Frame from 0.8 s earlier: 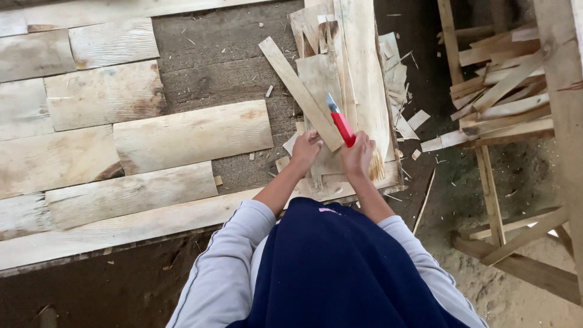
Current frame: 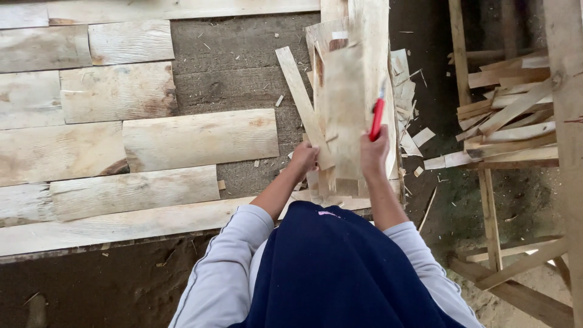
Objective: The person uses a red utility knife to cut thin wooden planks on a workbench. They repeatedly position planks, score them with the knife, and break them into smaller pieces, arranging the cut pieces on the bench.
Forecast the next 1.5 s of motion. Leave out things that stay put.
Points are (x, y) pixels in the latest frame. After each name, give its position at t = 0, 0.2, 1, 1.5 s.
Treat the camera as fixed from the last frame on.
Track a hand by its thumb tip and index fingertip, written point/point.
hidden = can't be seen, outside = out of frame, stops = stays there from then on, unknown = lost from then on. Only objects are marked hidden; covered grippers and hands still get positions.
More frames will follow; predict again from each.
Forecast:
red utility knife: (377, 115) (410, 101) (354, 120) (376, 111)
narrow pale wood strip: (304, 107) (303, 107) (297, 57) (297, 57)
wide grayish wood plank: (344, 111) (372, 90) (318, 131) (316, 129)
wood plank with dark knot: (342, 105) (342, 105) (341, 101) (354, 101)
left hand: (320, 148)/(318, 147) (321, 149)/(312, 142) (304, 136)/(305, 133) (306, 137)/(308, 133)
right hand: (362, 137)/(368, 135) (386, 120)/(393, 121) (344, 146)/(356, 140) (364, 138)/(369, 133)

